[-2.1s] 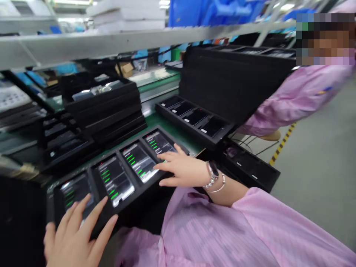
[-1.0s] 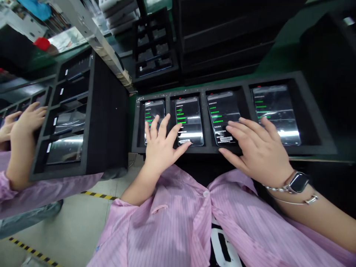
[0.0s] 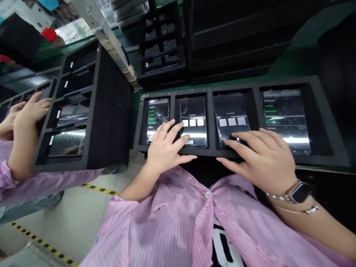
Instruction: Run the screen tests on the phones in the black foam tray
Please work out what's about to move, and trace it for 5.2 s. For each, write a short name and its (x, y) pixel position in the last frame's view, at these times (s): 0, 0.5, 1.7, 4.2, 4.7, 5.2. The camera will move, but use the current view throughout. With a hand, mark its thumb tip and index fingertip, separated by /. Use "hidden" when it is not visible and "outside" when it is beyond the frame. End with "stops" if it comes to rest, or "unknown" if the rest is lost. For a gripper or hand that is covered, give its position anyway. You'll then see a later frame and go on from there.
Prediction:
left hand: (197, 157)/(188, 137) (197, 157)/(188, 137) (198, 158)/(189, 137) (164, 147)/(162, 141) stops

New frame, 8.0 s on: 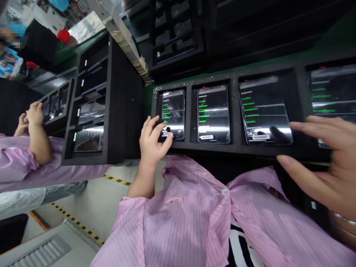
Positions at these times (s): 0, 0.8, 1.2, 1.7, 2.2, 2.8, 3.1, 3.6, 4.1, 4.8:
left hand: (170, 133)/(166, 126) (207, 137)/(204, 121) (207, 135)/(203, 115) (173, 113)/(167, 103) (181, 118)/(175, 115) (234, 131)/(216, 107) (235, 129)/(217, 113) (233, 128)/(218, 111) (228, 136)/(217, 106) (165, 138)/(156, 122)
right hand: (270, 155)/(279, 126) (248, 150)/(262, 127) (325, 142)/(353, 115) outside/(354, 92) (337, 100)/(339, 101) (241, 126)/(267, 86) (238, 126)/(246, 104) (241, 126)/(247, 107) (244, 132)/(269, 88) (309, 159)/outside

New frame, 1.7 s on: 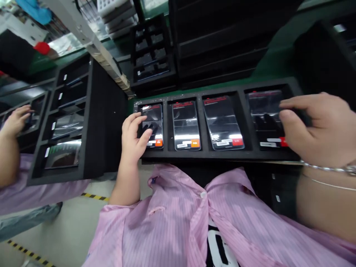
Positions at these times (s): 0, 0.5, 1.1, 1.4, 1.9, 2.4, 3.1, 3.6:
left hand: (150, 128)/(146, 118) (160, 132)/(155, 128) (203, 141)/(188, 122) (203, 140)/(189, 127) (201, 139)/(190, 125) (197, 146)/(186, 122) (147, 150)/(137, 136) (152, 150)/(143, 135)
right hand: (279, 113)/(274, 111) (265, 117)/(269, 117) (206, 138)/(219, 107) (204, 138)/(209, 120) (206, 137)/(211, 122) (209, 143)/(220, 109) (256, 162)/(282, 132) (258, 165)/(278, 125)

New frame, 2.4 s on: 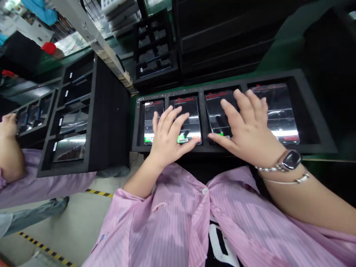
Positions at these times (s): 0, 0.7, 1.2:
left hand: (198, 141)/(187, 117) (149, 146)/(139, 132) (154, 145)/(145, 131)
right hand: (210, 137)/(221, 104) (258, 157)/(286, 126) (259, 159)/(281, 119)

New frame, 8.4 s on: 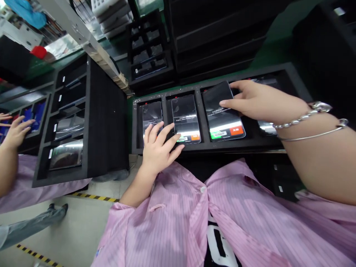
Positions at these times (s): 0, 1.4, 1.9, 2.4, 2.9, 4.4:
left hand: (180, 146)/(177, 136) (148, 144)/(143, 135) (142, 147)/(138, 138) (140, 145)/(135, 137) (140, 145)/(137, 136) (180, 137)/(176, 126)
right hand: (219, 105)/(229, 88) (259, 141)/(275, 123) (254, 137)/(276, 118) (259, 135)/(281, 116) (263, 137)/(288, 117) (214, 148)/(221, 128)

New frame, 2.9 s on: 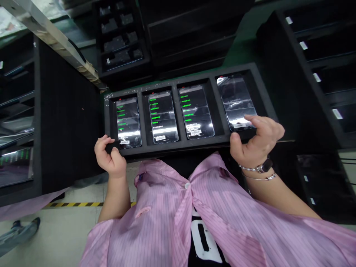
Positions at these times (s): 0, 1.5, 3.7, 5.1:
left hand: (115, 149)/(111, 140) (158, 139)/(154, 127) (134, 92)/(132, 92) (158, 149)/(155, 135)
right hand: (231, 135)/(250, 118) (190, 148)/(196, 128) (206, 64)/(220, 77) (250, 130)/(245, 124)

